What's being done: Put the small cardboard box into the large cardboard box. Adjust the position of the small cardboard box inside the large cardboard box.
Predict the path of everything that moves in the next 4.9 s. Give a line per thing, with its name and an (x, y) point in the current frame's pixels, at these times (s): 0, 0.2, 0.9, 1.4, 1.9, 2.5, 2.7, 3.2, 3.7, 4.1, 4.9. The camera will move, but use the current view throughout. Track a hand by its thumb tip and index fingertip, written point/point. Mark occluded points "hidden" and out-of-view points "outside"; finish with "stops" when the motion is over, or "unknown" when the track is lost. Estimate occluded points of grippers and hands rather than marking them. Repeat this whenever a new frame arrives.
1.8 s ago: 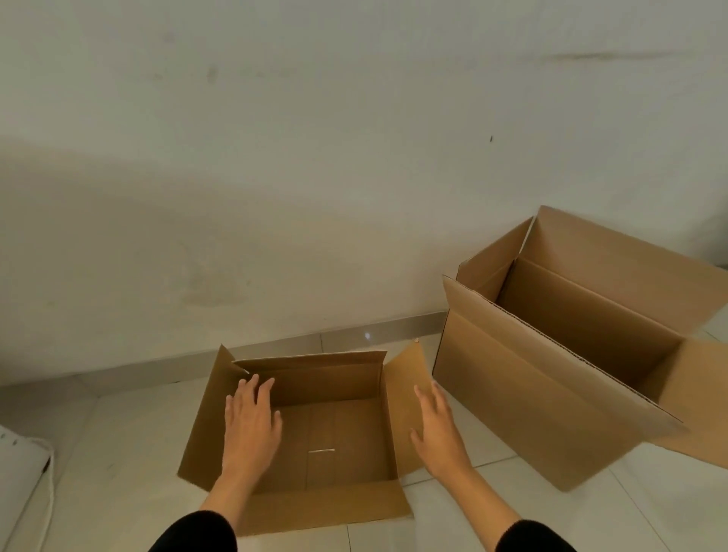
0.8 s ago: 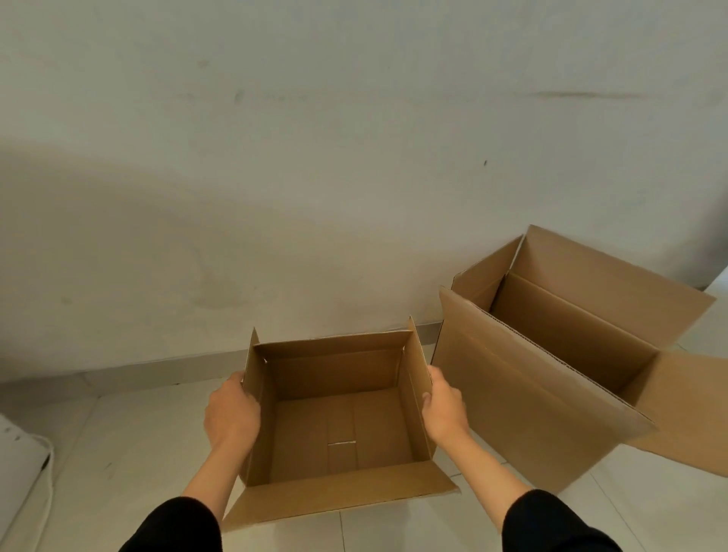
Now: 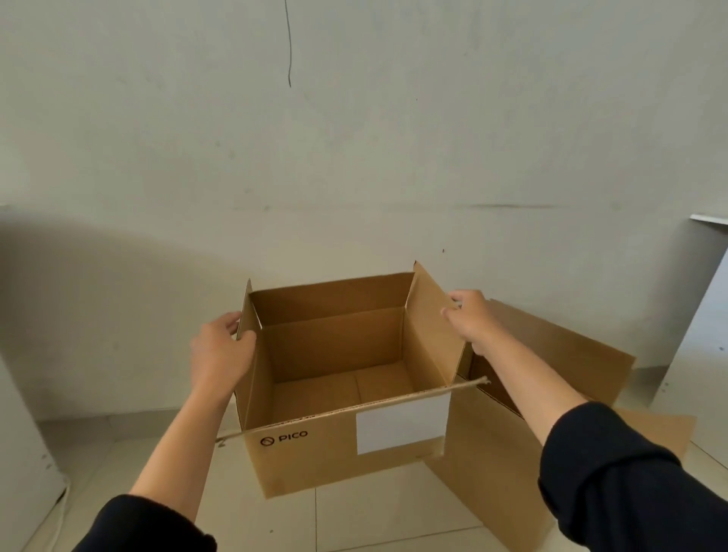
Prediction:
small cardboard box: (347, 376) (364, 337) (523, 300) (553, 312) (532, 367) (512, 393) (505, 400) (512, 412) (512, 412) (512, 412) (574, 417)
large cardboard box: (518, 427) (518, 427) (518, 427) (518, 427) (518, 427) (518, 427) (518, 427) (521, 416) (525, 425) (536, 432) (585, 424)
left hand: (248, 330)/(242, 308) (255, 306)/(249, 282) (440, 254)/(444, 228) (475, 256)/(484, 235) (462, 316)/(472, 287) (461, 377)/(456, 345) (452, 399)/(466, 392) (484, 422)/(436, 390) (471, 430)/(430, 401) (498, 430)/(450, 391) (530, 415)/(494, 375)
right hand: (443, 308)/(448, 292) (473, 270)/(477, 254) (660, 283)/(662, 269) (692, 320)/(701, 309) (641, 392)/(653, 379) (581, 415)/(605, 394) (575, 436)/(580, 420) (610, 507)/(588, 476) (662, 492)/(674, 474) (644, 488)/(642, 478) (657, 473)/(695, 461)

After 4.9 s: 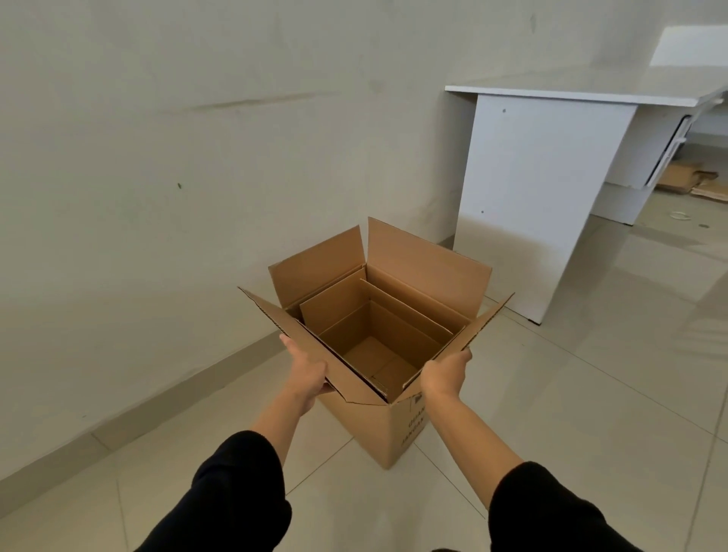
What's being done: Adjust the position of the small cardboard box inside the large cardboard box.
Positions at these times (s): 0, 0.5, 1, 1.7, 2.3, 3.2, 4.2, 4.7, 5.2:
small cardboard box: (373, 336) (368, 312) (404, 288) (438, 252) (463, 245) (479, 238) (475, 237) (471, 232) (480, 232)
large cardboard box: (375, 347) (366, 319) (410, 292) (440, 257) (473, 254) (491, 242) (482, 243) (477, 237) (491, 235)
left hand: (322, 363)/(278, 333) (315, 365)/(282, 339) (362, 310)/(339, 289) (407, 277)/(378, 259) (520, 265)/(495, 249) (510, 274)/(508, 264) (457, 265)/(440, 256) (454, 255)/(433, 250) (465, 255)/(437, 262)
right hand: (434, 372)/(461, 344) (418, 333)/(452, 306) (457, 316)/(492, 292) (487, 272)/(520, 251) (513, 248)/(517, 216) (533, 255)/(529, 251) (519, 251)/(527, 240) (513, 254)/(524, 243) (506, 247)/(521, 246)

